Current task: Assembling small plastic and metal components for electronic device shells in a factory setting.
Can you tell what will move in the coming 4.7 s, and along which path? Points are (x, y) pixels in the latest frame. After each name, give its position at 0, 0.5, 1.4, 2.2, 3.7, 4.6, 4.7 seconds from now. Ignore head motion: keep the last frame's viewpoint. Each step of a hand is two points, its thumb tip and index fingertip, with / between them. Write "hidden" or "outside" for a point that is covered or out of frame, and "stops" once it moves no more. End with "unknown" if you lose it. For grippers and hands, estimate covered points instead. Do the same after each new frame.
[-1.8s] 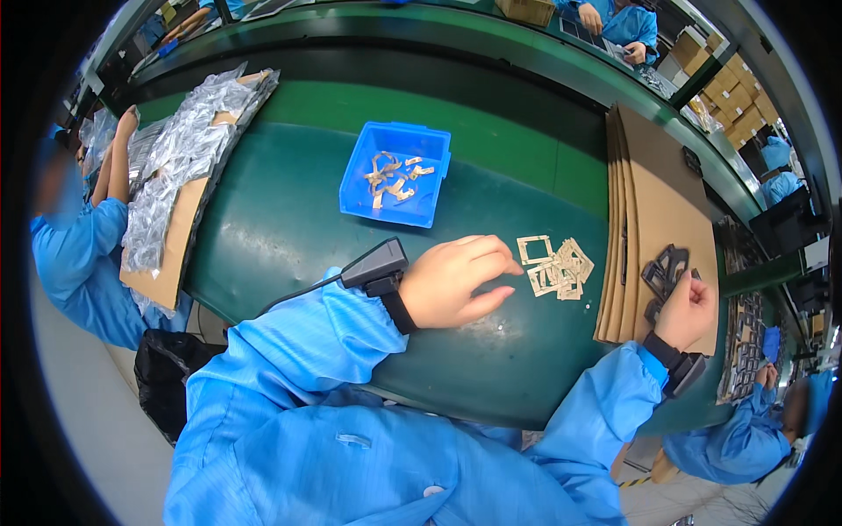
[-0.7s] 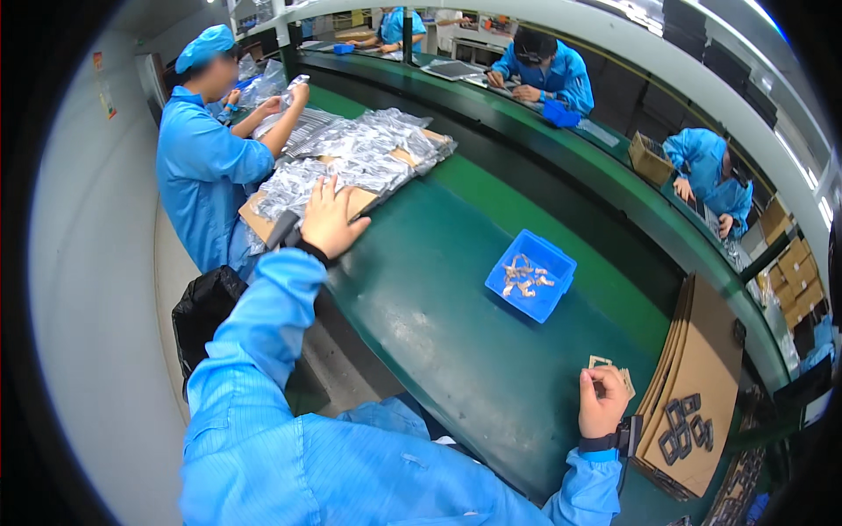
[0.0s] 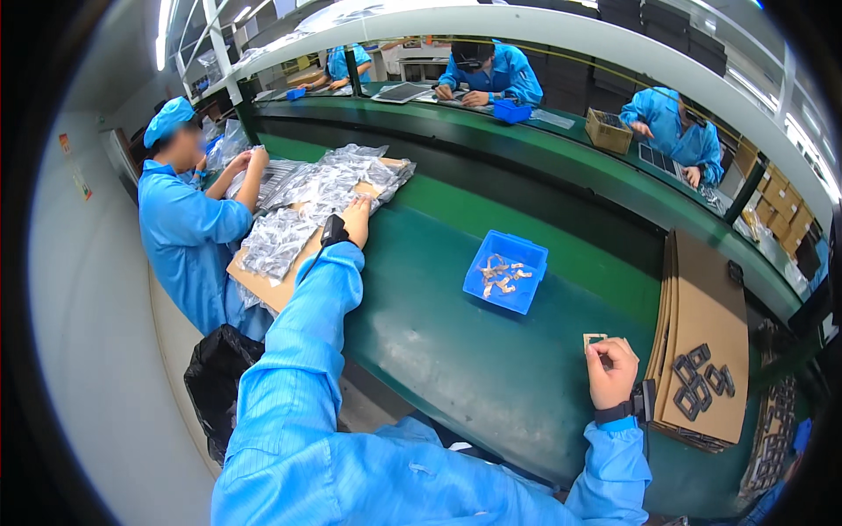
clear plastic bag: (360, 196) (377, 248) (502, 375) (531, 354) (571, 352) (573, 359) (572, 360)
left hand: (361, 214)/(366, 198) (386, 274)/(395, 259) (487, 414)/(507, 362) (500, 358)/(512, 350) (567, 333)/(565, 328) (565, 396)/(583, 338) (565, 397)/(583, 340)
right hand: (589, 349)/(592, 351) (586, 350)/(588, 352) (539, 389)/(542, 375) (549, 374)/(551, 370) (584, 351)/(581, 348) (579, 371)/(584, 363) (578, 373)/(583, 364)

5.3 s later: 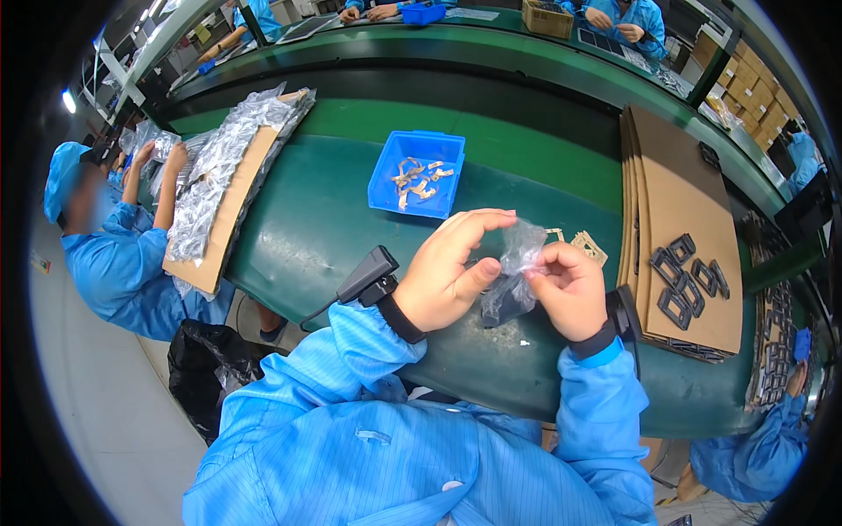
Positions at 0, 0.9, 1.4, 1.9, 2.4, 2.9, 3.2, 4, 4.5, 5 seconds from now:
clear plastic bag: (514, 270) (408, 273) (227, 380) (226, 393) hidden hidden hidden hidden hidden hidden
clear plastic bag: hidden hidden hidden hidden hidden hidden (303, 103) (299, 121) (362, 277) (381, 266)
left hand: (504, 269)/(512, 217) (375, 278)/(383, 263) (216, 377)/(212, 375) (206, 382)/(206, 386) (204, 252)/(202, 240) (280, 126)/(272, 106) (300, 114)/(296, 96) (280, 140)/(284, 124) (358, 321)/(371, 301) (361, 263)/(369, 243)
right hand: (531, 276)/(535, 266) (519, 285)/(524, 277) (509, 299)/(515, 294) (513, 293)/(519, 287) (513, 292)/(519, 287) (500, 303)/(505, 300) (494, 305)/(499, 301) (493, 299)/(497, 296) (501, 293)/(503, 289) (501, 288)/(504, 285)

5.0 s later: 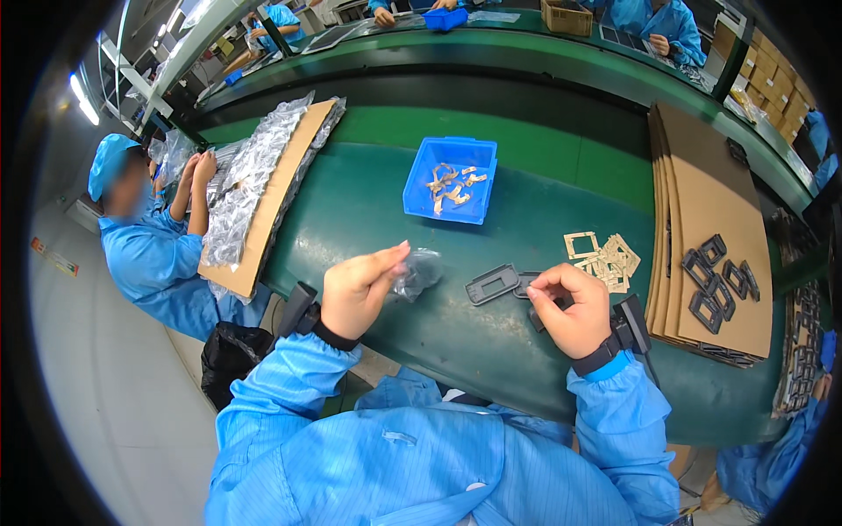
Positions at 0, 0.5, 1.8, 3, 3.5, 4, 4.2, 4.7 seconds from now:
clear plastic bag: (416, 272) (385, 234) (264, 389) hidden hidden hidden hidden hidden
dark gray plastic shell: (537, 320) (537, 320) (537, 320) (546, 313) (550, 297) (540, 342) (533, 331) (545, 334)
dark gray plastic shell: (492, 284) (492, 284) (492, 284) (492, 284) (539, 247) (540, 249) (528, 236) (528, 236)
dark gray plastic shell: hidden (463, 240) (463, 240) (463, 240) (493, 225) (480, 226) stops
dark gray plastic shell: hidden (431, 275) (431, 275) (434, 276) (457, 245) (451, 250) stops
left hand: (396, 269)/(404, 250) (350, 218)/(359, 207) (243, 388)/(244, 386) (433, 323)/(436, 269) (524, 307)/(545, 247) (522, 332)/(545, 262) (528, 316)/(541, 254) (532, 284)/(530, 244)
right hand: (533, 292)/(536, 289) (537, 288)/(541, 284) (541, 293)/(544, 292) (562, 303)/(566, 270) (540, 312)/(552, 283) (536, 354)/(541, 332) (540, 330)/(545, 319) (579, 269)/(582, 241)

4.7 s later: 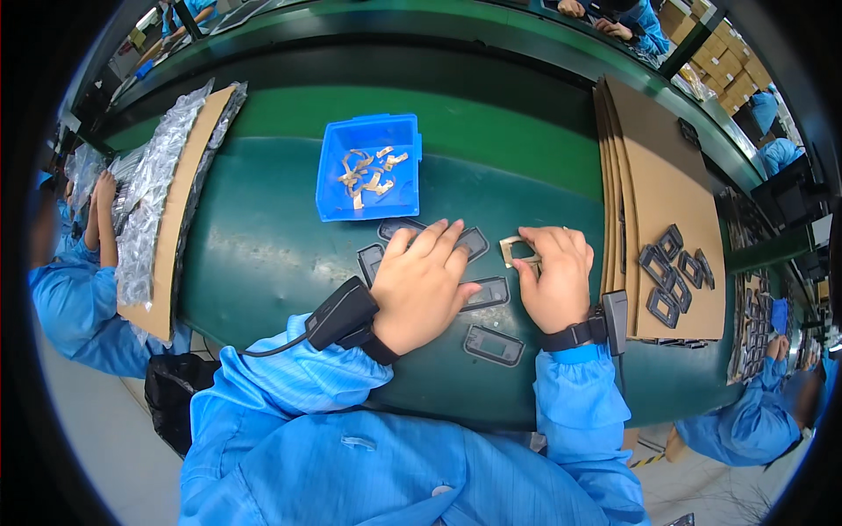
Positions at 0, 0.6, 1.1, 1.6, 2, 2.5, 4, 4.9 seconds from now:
tan-backed adhesive frame: (518, 251) (497, 289) (493, 283) (485, 284) (511, 257) (506, 262) (487, 268) (486, 282)
left hand: (472, 289)/(466, 245) (488, 289)/(492, 261) (481, 290)/(484, 275) (465, 260)/(466, 256) (469, 288)/(480, 278) (466, 297)/(477, 279) (477, 294)/(480, 286) (472, 295)/(475, 292)
right hand: (522, 265)/(525, 235) (497, 291)/(496, 279) (497, 292)/(489, 275) (499, 284)/(484, 283) (517, 270)/(503, 260) (512, 275)/(495, 262) (499, 292)/(497, 274) (499, 293)/(495, 284)

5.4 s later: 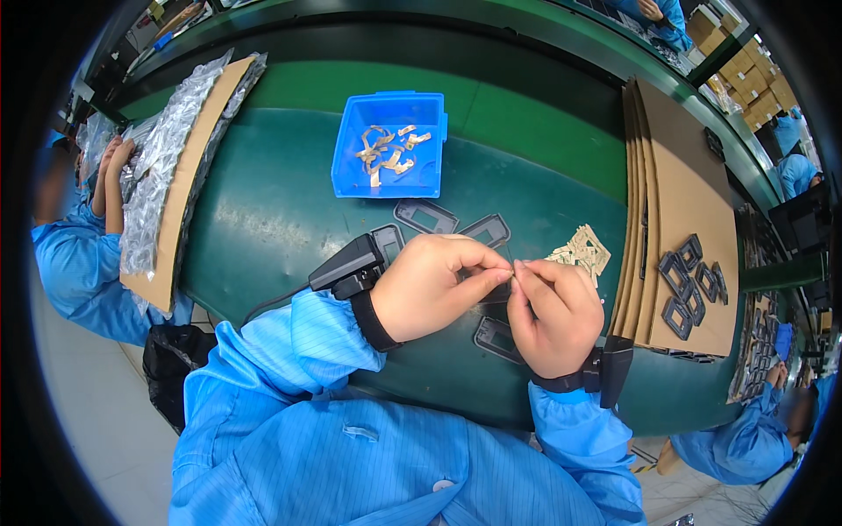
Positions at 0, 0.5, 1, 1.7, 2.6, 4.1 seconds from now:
tan-backed adhesive frame: (510, 276) (506, 259) (501, 284) (517, 282) (498, 307) (509, 288)
left hand: (500, 280)/(508, 270) (490, 285)/(492, 280) (489, 291)/(490, 290) (487, 267)/(494, 258) (492, 287)/(498, 273) (387, 145)/(383, 143)
right hand: (518, 283)/(521, 266) (509, 290)/(513, 271) (509, 293)/(509, 276) (534, 275)/(530, 276) (512, 291)/(510, 290) (535, 273)/(525, 274)

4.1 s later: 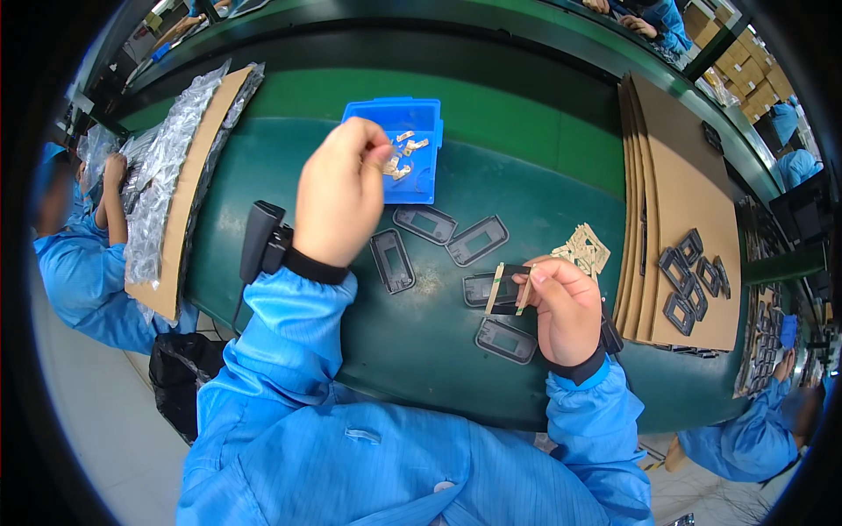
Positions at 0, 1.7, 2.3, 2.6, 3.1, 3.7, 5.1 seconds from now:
dark gray plastic shell: (505, 341) (505, 341) (503, 360) (493, 360) (497, 359) (497, 359) (479, 371)
tan-backed adhesive frame: (509, 289) (533, 257) (531, 355) (503, 357) (500, 357) (498, 356) (480, 368)
left hand: (384, 152)/(380, 150) (474, 257)/(503, 229) (478, 378)/(500, 334) (472, 384)/(490, 331) (470, 379)/(487, 352) (466, 376)/(482, 364) (479, 342)/(483, 333)
right hand: (535, 274)/(524, 275) (530, 297)/(562, 249) (537, 372)/(554, 347) (515, 375)/(523, 351) (511, 376)/(520, 348) (509, 378)/(520, 346) (505, 354)/(513, 358)

